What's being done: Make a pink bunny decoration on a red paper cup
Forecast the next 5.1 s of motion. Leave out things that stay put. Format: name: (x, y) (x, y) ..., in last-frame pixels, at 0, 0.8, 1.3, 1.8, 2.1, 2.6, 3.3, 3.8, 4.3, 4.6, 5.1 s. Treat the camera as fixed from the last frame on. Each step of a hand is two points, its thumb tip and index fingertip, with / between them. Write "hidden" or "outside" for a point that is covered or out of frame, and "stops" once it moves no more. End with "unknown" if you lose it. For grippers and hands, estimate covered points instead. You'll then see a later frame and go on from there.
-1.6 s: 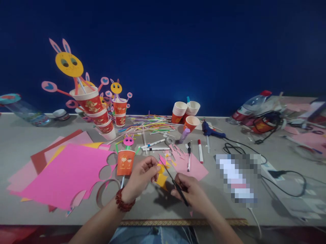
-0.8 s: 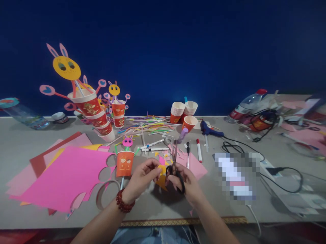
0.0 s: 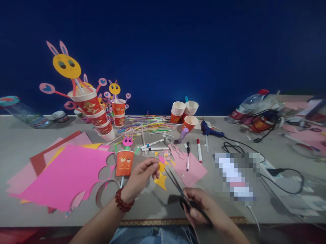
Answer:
black-handled scissors: (183, 195) (184, 195) (183, 195) (182, 196) (182, 196) (176, 192) (173, 193) (175, 191) stops
small yellow paper circle: (161, 167) (160, 166) (160, 166) (160, 166) (161, 168) (162, 168) (161, 170) (163, 173) stops
left hand: (158, 164)/(161, 164) (158, 163)/(160, 164) (158, 163)/(160, 165) (157, 163)/(159, 165) (159, 165)/(163, 168) (163, 168)/(165, 164) (162, 167)/(159, 166) (165, 172)/(163, 171) stops
right hand: (189, 212)/(189, 208) (188, 210)/(189, 205) (188, 214)/(190, 208) (188, 213)/(189, 209) (185, 213)/(188, 207) (171, 205)/(180, 200) (169, 204)/(178, 200) (176, 202)/(179, 201) (179, 203)/(182, 201) stops

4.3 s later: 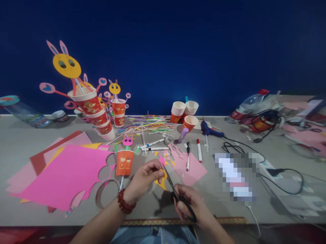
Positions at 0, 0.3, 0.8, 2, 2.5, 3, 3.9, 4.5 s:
black-handled scissors: (175, 192) (175, 192) (175, 192) (187, 175) (172, 175) (166, 184) stops
small yellow paper circle: (163, 174) (163, 174) (163, 173) (165, 173) (159, 169) stops
left hand: (164, 172)/(161, 172) (165, 172)/(161, 172) (165, 172)/(162, 173) (166, 173)/(164, 174) (160, 167)/(160, 169) stops
right hand: (178, 203)/(182, 201) (178, 202)/(182, 201) (177, 202)/(182, 203) (168, 174)/(175, 171) (162, 182)/(170, 180) (160, 192)/(167, 190) stops

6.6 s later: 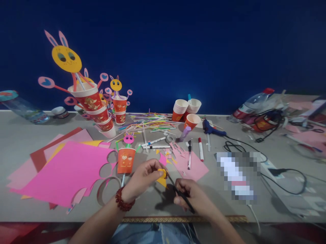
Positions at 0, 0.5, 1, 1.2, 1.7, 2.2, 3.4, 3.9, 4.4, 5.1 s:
black-handled scissors: (177, 190) (177, 190) (178, 188) (179, 185) (176, 172) (188, 171) (166, 184) (164, 182) (164, 181) (169, 177)
small yellow paper circle: (162, 173) (162, 174) (162, 174) (162, 173) (164, 176) (164, 171) (158, 165) (157, 165) (157, 164) (157, 162)
left hand: (165, 171)/(161, 174) (166, 173)/(162, 175) (166, 173)/(164, 175) (166, 173)/(162, 175) (167, 175)/(164, 180) (166, 170)/(164, 172) (158, 163)/(157, 168) (158, 163)/(156, 168) (158, 163)/(156, 168) (159, 159)/(156, 163)
right hand: (172, 199)/(183, 194) (173, 200)/(184, 194) (172, 200)/(187, 193) (172, 195)/(188, 191) (166, 179)/(172, 171) (169, 171)/(174, 170) (160, 190)/(167, 191) (157, 190)/(166, 190) (157, 188)/(167, 190) (164, 186)/(172, 186)

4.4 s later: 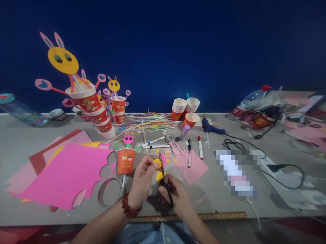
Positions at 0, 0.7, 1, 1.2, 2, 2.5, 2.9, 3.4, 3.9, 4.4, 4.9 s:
black-handled scissors: (164, 180) (169, 176) (171, 176) (170, 174) (170, 173) (171, 174) (177, 171) (178, 177) (180, 177) (180, 177) (185, 172)
small yellow paper circle: (157, 163) (157, 162) (159, 161) (159, 159) (159, 160) (159, 160) (156, 160) (160, 165) (160, 169) (160, 169) (162, 168)
left hand: (158, 162)/(156, 167) (159, 159)/(156, 163) (161, 159)/(157, 163) (162, 158)/(157, 161) (161, 157)/(157, 160) (161, 159)/(157, 161) (159, 158)/(155, 161) (161, 165)/(157, 166) (160, 171)/(164, 171) stops
right hand: (157, 187)/(167, 189) (164, 185)/(173, 185) (167, 185)/(175, 184) (167, 184)/(175, 184) (166, 182)/(177, 182) (166, 184)/(179, 182) (170, 180)/(184, 179) (170, 190)/(185, 182) (174, 192)/(185, 182) (175, 191)/(186, 181) (177, 179)/(190, 178)

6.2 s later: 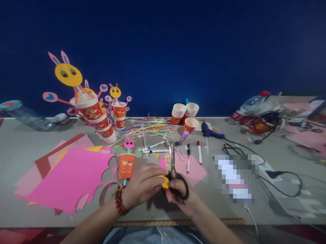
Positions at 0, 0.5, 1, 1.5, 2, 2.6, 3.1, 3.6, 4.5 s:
black-handled scissors: (174, 174) (179, 177) (179, 172) (178, 170) (169, 184) (168, 183) (167, 182) (169, 182) (177, 190)
small yellow paper circle: (165, 181) (166, 176) (165, 179) (162, 172) (158, 170) (157, 170) (158, 170) (157, 170) (159, 176)
left hand: (162, 185)/(169, 182) (165, 178)/(165, 181) (166, 178)/(166, 181) (161, 171)/(161, 172) (159, 169)/(157, 171) (159, 168)/(156, 171) (159, 169)/(156, 170) (159, 169)/(155, 172) (162, 176)/(156, 176)
right hand: (168, 182)/(165, 187) (165, 179)/(171, 184) (166, 180)/(172, 172) (164, 173)/(170, 169) (164, 195)/(175, 193) (161, 192)/(174, 191) (162, 191)/(173, 191) (163, 190)/(177, 191) (172, 202)/(185, 192)

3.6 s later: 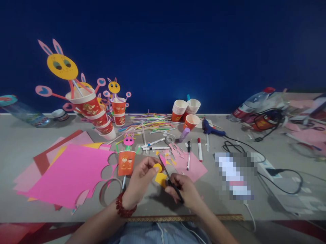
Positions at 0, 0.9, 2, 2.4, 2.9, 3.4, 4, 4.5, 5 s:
black-handled scissors: (170, 180) (178, 188) (174, 168) (174, 169) (174, 167) (173, 169) (171, 183) stops
small yellow paper circle: (157, 167) (159, 174) (161, 170) (162, 175) (162, 176) (162, 174) (158, 169) stops
left hand: (160, 167)/(156, 169) (163, 174)/(157, 174) (162, 170)/(158, 172) (159, 168)/(159, 175) (164, 172)/(159, 175) (162, 172)/(158, 176) (160, 168)/(159, 171) stops
right hand: (163, 188)/(177, 188) (172, 200)/(185, 190) (162, 174)/(165, 173) (162, 176)/(166, 176) (163, 176)/(167, 176) (162, 176)/(165, 177) (166, 195)/(180, 191) stops

